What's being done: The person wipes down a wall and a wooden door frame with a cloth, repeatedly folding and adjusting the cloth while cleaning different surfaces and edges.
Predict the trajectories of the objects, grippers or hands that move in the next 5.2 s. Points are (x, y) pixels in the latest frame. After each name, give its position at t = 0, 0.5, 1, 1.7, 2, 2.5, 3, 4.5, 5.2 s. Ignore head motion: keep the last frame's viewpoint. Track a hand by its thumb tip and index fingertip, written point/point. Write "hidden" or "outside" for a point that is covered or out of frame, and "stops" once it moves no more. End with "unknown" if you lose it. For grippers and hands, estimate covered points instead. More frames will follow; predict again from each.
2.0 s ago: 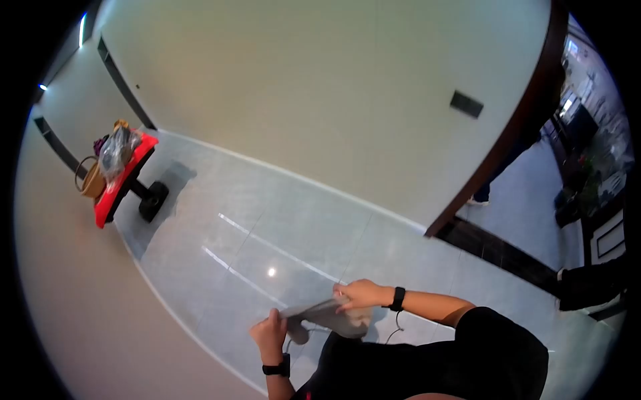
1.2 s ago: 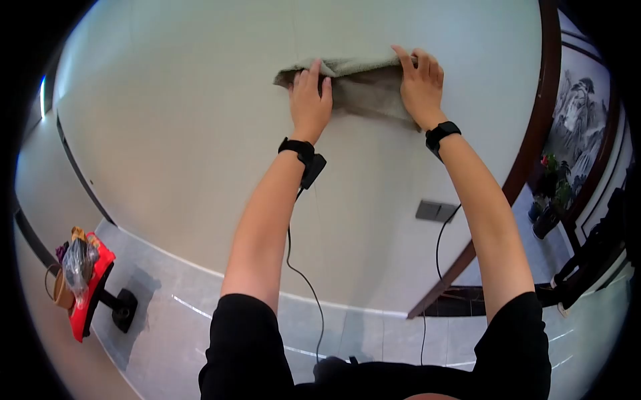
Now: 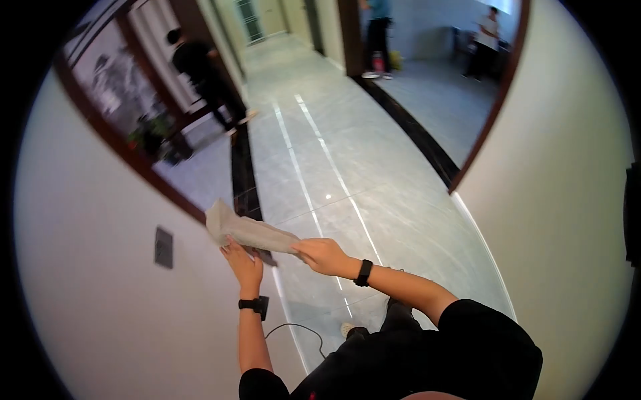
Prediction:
gray-beige cloth: (250, 232) (490, 188) (518, 206) (539, 129) (549, 129) (550, 131) (533, 102) (503, 113) (517, 87)
left hand: (271, 235)/(248, 221) (475, 183)/(490, 172) (492, 205)/(507, 191) (513, 136)/(514, 119) (536, 125)/(534, 107) (542, 129)/(541, 116) (529, 112)/(525, 100) (499, 119)/(495, 107) (509, 91)/(507, 83)
right hand: (322, 243)/(317, 236) (504, 225)/(502, 231) (539, 222)/(540, 216) (544, 134)/(551, 130) (551, 127)/(560, 122) (554, 135)/(557, 136) (536, 104)/(539, 93) (497, 120)/(503, 117) (512, 89)/(515, 81)

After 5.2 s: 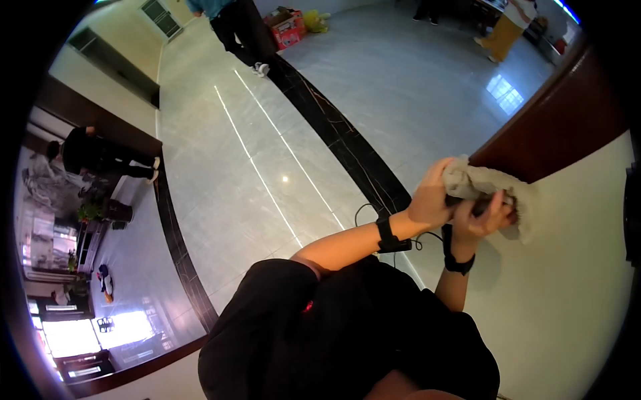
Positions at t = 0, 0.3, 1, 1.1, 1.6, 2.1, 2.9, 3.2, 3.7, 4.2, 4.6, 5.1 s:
gray-beige cloth: (486, 186) (441, 185) (320, 235) (285, 241) (201, 316) (188, 329) (147, 329) (146, 365) (123, 390) (155, 365) (155, 317) (136, 250)
left hand: (459, 194)/(458, 166) (423, 205)/(424, 190) (320, 244)/(308, 232) (288, 249)/(271, 239) (213, 314)/(207, 313) (178, 326)/(183, 331) (149, 339)/(154, 334) (147, 372)/(153, 370) (130, 391)/(131, 391) (152, 360)/(152, 360) (153, 324)/(160, 324) (129, 264)/(132, 265)
right hand: (468, 193)/(484, 178) (427, 206)/(426, 195) (321, 226)/(318, 218) (288, 238)/(285, 230) (196, 320)/(186, 317) (177, 324)/(184, 320) (154, 341)/(152, 341) (140, 361)/(142, 364) (122, 386)/(109, 383) (153, 361)/(151, 361) (148, 304)/(144, 298) (138, 222)/(139, 222)

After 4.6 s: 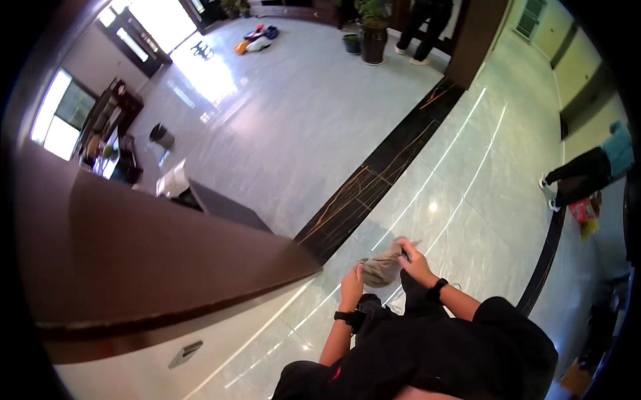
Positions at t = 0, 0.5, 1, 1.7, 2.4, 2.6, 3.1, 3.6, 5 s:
gray-beige cloth: (382, 268) (465, 189) (484, 126) (526, 87) (518, 57) (521, 51) (515, 31) (495, 10) (500, 10)
left hand: (360, 261)/(359, 264) (430, 165)/(424, 168) (458, 93)/(458, 98) (508, 72)/(506, 72) (503, 46)/(502, 47) (508, 39)/(507, 38) (505, 25)/(503, 24) (496, 14)/(494, 9) (502, 15)/(501, 12)
right hand: (406, 253)/(409, 238) (503, 193)/(502, 193) (508, 148)/(506, 149) (545, 101)/(545, 100) (533, 65)/(532, 65) (534, 62)/(533, 62) (523, 37)/(525, 35) (496, 12)/(494, 7) (501, 9)/(500, 6)

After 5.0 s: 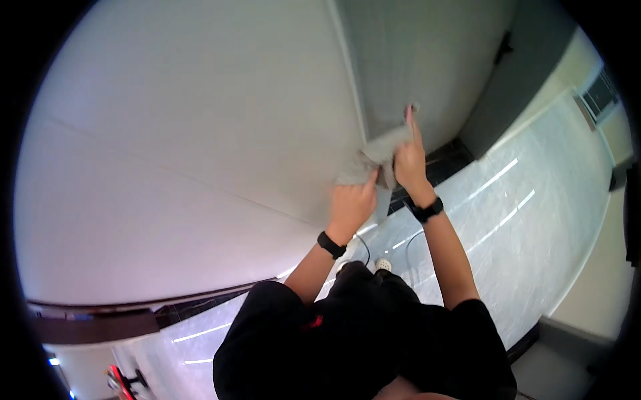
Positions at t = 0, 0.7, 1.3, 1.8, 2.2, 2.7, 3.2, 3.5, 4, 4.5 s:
gray-beige cloth: (376, 156) (229, 238) (115, 286) (176, 286) (129, 294) (148, 291) (158, 293) (160, 275) (244, 208) (263, 169)
left hand: (374, 185)/(375, 167) (228, 253)/(220, 252) (135, 287)/(124, 285) (181, 289)/(172, 286) (136, 298)/(127, 296) (155, 293)/(151, 288) (156, 295)/(148, 294) (170, 271)/(160, 262) (275, 216)/(250, 201) (308, 206)/(302, 182)
right hand: (395, 143)/(409, 112) (226, 247)/(208, 237) (118, 304)/(107, 303) (174, 285)/(172, 286) (139, 299)/(129, 292) (150, 310)/(143, 301) (172, 297)/(161, 292) (169, 275)/(154, 268) (269, 200)/(248, 181) (264, 175)/(234, 156)

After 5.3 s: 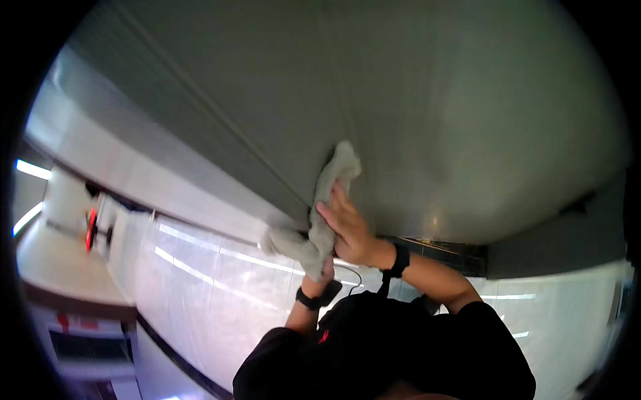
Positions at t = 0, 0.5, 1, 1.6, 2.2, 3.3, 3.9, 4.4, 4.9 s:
gray-beige cloth: (320, 220) (376, 224) (407, 301) (427, 291) (390, 272) (399, 317) (366, 300) (284, 307) (253, 290)
left hand: (321, 238)/(322, 218) (365, 256)/(337, 245) (404, 310)/(381, 304) (428, 305)/(408, 314) (395, 280)/(364, 287) (404, 325)/(389, 320) (390, 310)/(373, 298) (306, 333)/(290, 322) (267, 309)/(258, 296)
right hand: (326, 227)/(312, 204) (374, 235)/(380, 214) (419, 301)/(429, 295) (435, 290)/(443, 276) (415, 267)/(440, 263) (399, 312)/(394, 320) (353, 314)/(334, 310) (282, 287)/(267, 285) (239, 281)/(228, 282)

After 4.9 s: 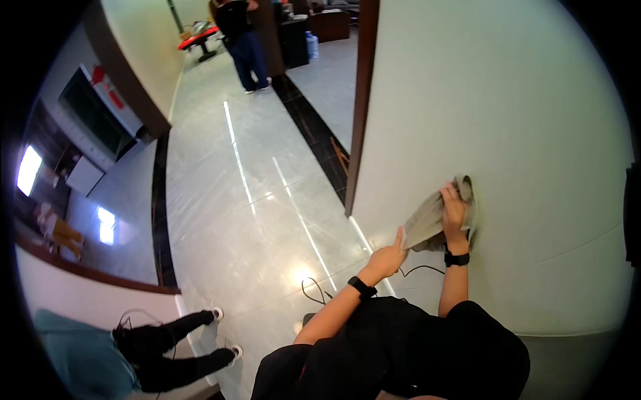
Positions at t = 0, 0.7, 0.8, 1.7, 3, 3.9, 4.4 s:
gray-beige cloth: (434, 216) (355, 100) (367, 105) (367, 96) (357, 93) (391, 65) (384, 113)
left hand: (402, 246)/(402, 226) (352, 106)/(331, 91) (353, 99)/(334, 84) (354, 116)/(364, 91) (366, 91)/(373, 97) (391, 76)/(399, 73) (378, 119)/(379, 120)
right hand: (449, 195)/(443, 185) (369, 84)/(363, 78) (362, 73)/(356, 67) (370, 92)/(377, 84) (353, 90)/(360, 104) (382, 63)/(360, 46) (369, 117)/(360, 118)

